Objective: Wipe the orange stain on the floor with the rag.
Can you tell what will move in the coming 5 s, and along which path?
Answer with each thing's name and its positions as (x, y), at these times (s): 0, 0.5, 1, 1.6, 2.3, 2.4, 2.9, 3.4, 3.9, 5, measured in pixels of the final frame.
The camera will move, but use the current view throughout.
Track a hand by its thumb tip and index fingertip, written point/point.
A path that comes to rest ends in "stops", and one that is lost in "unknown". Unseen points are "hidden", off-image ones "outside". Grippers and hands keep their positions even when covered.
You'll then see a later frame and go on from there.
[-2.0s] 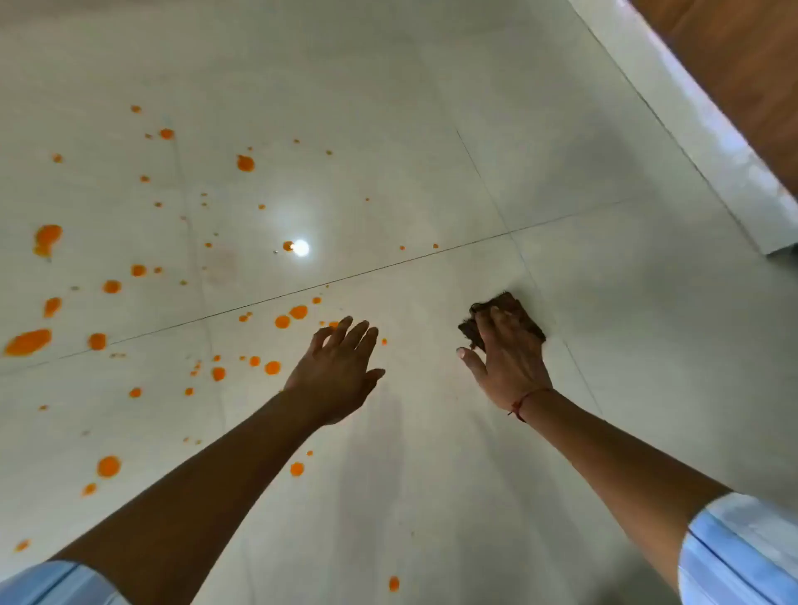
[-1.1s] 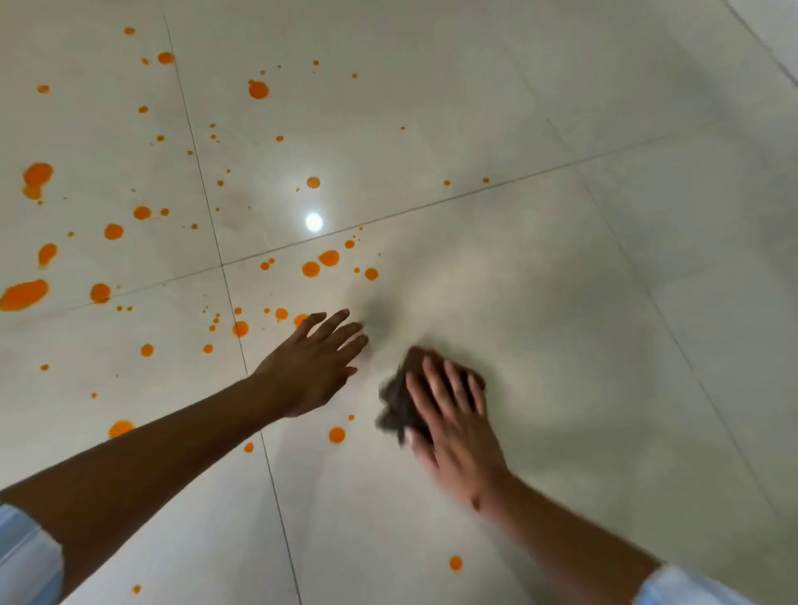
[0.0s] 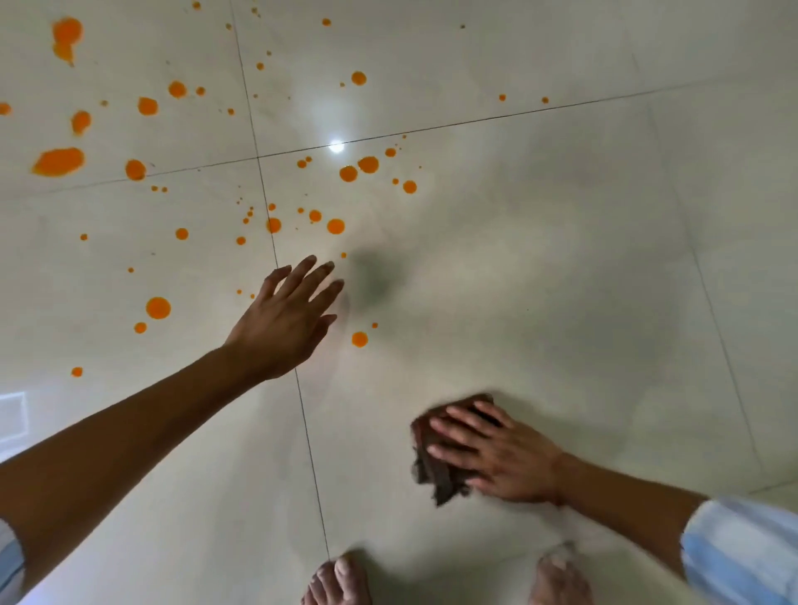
dark plaid rag: (454, 444) (429, 291) (291, 336) (263, 349) (195, 413) (162, 393) (196, 315) (165, 381) (141, 382) (52, 374)
left hand: (328, 318)/(330, 287) (289, 363)/(287, 332) (231, 404)/(207, 368) (191, 482)/(89, 419) (171, 510)/(81, 426) (173, 510)/(85, 425) (165, 476)/(73, 426) (167, 505)/(61, 437) (164, 502)/(37, 460) (14, 473)/outside
right hand: (463, 472)/(431, 435) (419, 324)/(414, 278) (289, 379)/(273, 328) (270, 385)/(238, 341) (212, 437)/(167, 415) (173, 422)/(139, 390) (202, 355)/(184, 312) (188, 412)/(142, 387) (161, 407)/(115, 385) (78, 403)/(43, 375)

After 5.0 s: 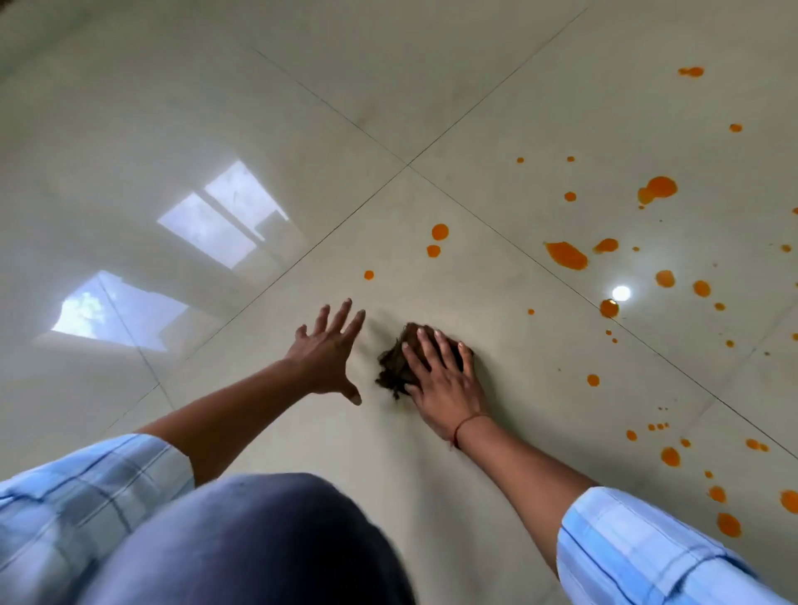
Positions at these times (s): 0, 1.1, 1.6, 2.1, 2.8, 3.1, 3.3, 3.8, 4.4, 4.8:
dark plaid rag: (421, 361) (382, 316) (364, 251) (422, 220) (464, 244) (500, 274) (541, 312) (606, 320) (611, 333) (626, 368)
left hand: (362, 404)/(361, 307) (333, 369)/(326, 278) (333, 370)/(314, 278) (378, 332)/(357, 248) (392, 326)/(388, 239) (398, 330)/(454, 257) (442, 334)/(480, 252) (476, 344)/(515, 258) (478, 345)/(515, 260) (472, 346)/(575, 309)
right hand: (414, 393)/(416, 353) (373, 339)/(371, 302) (352, 271)/(354, 241) (410, 239)/(416, 209) (450, 265)/(465, 233) (485, 294)/(500, 259) (527, 332)/(544, 296) (579, 333)/(611, 307) (582, 341)/(619, 320) (597, 380)/(638, 359)

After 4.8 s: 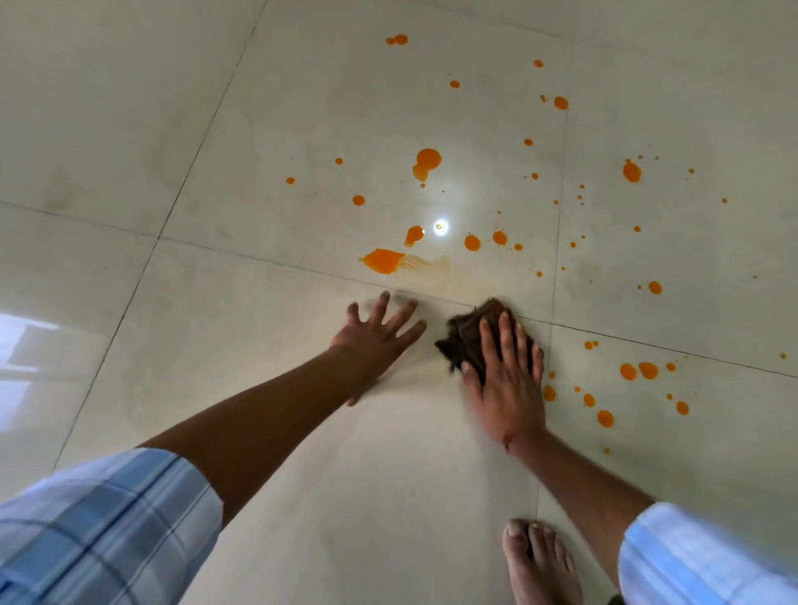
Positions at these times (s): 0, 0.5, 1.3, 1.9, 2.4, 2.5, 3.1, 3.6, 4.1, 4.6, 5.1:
dark plaid rag: (486, 339) (511, 365) (429, 305) (392, 262) (377, 252) (391, 301) (350, 243) (358, 196) (306, 175) (301, 253) (255, 216)
left hand: (351, 403)/(422, 312) (353, 401)/(428, 314) (357, 398)/(338, 291) (348, 346)/(305, 254) (342, 340)/(300, 247) (342, 339)/(301, 247) (298, 317)/(250, 225) (293, 321)/(249, 229) (292, 320)/(239, 228) (295, 320)/(227, 231) (262, 326)/(170, 260)
right hand: (471, 365)/(490, 325) (490, 385)/(512, 347) (436, 330)/(410, 291) (385, 287)/(372, 251) (371, 279)/(362, 244) (393, 330)/(368, 295) (346, 271)/(333, 237) (354, 218)/(348, 188) (298, 202)/(294, 172) (316, 269)/(284, 253) (250, 244)/(240, 217)

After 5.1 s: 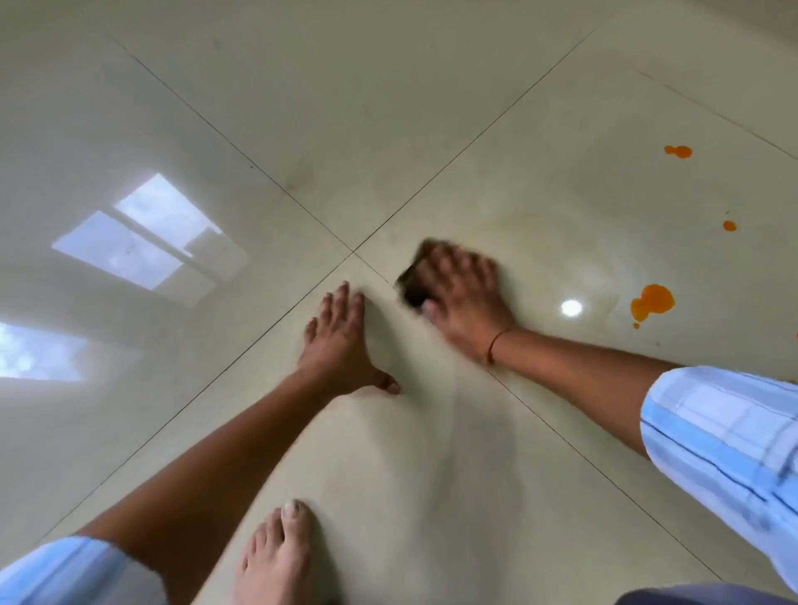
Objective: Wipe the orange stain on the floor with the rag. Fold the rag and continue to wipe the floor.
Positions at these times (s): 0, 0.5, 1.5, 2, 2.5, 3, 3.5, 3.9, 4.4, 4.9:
dark plaid rag: (443, 277) (397, 348) (608, 355) (663, 146) (671, 196) (678, 180) (696, 176) (762, 162) (666, 238) (645, 228)
left hand: (398, 390)/(352, 284) (323, 432)/(308, 317) (560, 339)/(559, 341) (626, 102)/(664, 115) (634, 123)/(602, 157) (680, 113)/(695, 139) (648, 174)/(638, 147) (722, 246)/(617, 250) (662, 149)/(636, 170) (604, 157)/(535, 149)
right hand: (426, 302)/(427, 268) (407, 373)/(381, 337) (605, 320)/(644, 356) (750, 31)/(702, 116) (764, 56)/(765, 144) (726, 125)/(704, 122) outside outside (785, 137)/(677, 201) (719, 193)/(724, 204)

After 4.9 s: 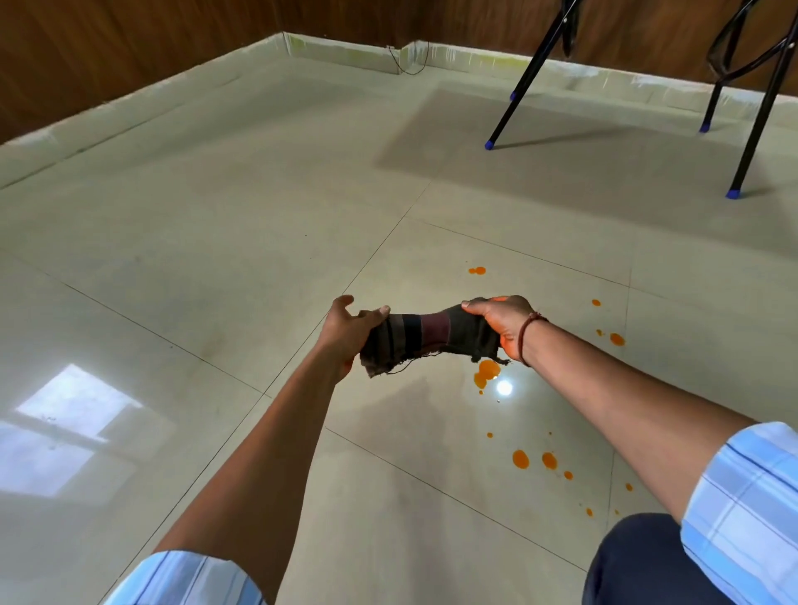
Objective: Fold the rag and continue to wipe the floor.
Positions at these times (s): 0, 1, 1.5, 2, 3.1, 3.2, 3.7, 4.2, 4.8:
dark plaid rag: (430, 334) (435, 360) (424, 385) (442, 456) (410, 476) (414, 480) (427, 470) (430, 450) (435, 369)
left hand: (387, 305)/(359, 303) (375, 330)/(385, 330) (378, 409)/(380, 405) (409, 498)/(420, 470) (384, 484)/(377, 468) (384, 486)/(376, 473) (396, 475)/(395, 431) (414, 432)/(414, 408) (401, 400)/(414, 392)
right hand: (456, 308)/(469, 311) (461, 347)/(476, 351) (482, 401)/(470, 391) (490, 423)/(494, 417) (405, 503)/(407, 438) (418, 523)/(414, 458) (439, 446)/(439, 421) (449, 436)/(441, 424) (452, 410)/(441, 391)

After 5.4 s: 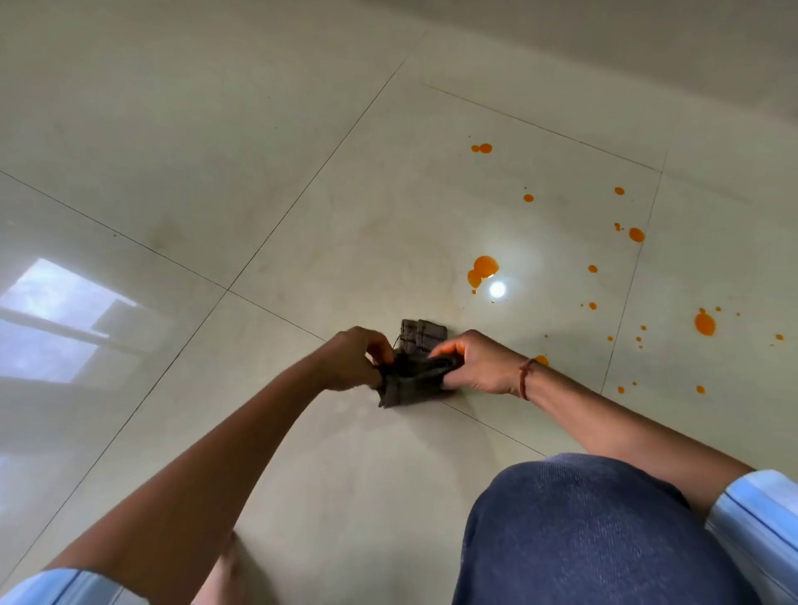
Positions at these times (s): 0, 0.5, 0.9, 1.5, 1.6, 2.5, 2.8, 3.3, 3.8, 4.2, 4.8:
dark plaid rag: (415, 367) (421, 411) (423, 420) (428, 422) (427, 423) (418, 426) (417, 422) (417, 422) (417, 417) (417, 419) (408, 372)
left hand: (376, 381)/(389, 367) (399, 380)/(386, 376) (418, 387)/(398, 367) (425, 388)/(423, 379) (422, 382)/(414, 378) (387, 428)/(365, 423) (387, 472)/(404, 432) (388, 484)/(404, 471) (406, 462)/(413, 455) (406, 508)/(401, 479) (377, 360)/(374, 357)
right hand: (441, 385)/(419, 373) (435, 348)/(440, 321) (435, 362)/(427, 359) (431, 364)/(423, 361) (423, 363)/(417, 358) (404, 372)/(406, 354) (459, 477)/(450, 465) (460, 471)/(439, 450) (461, 461)/(438, 449) (458, 461)/(448, 452) (428, 344)/(422, 335)

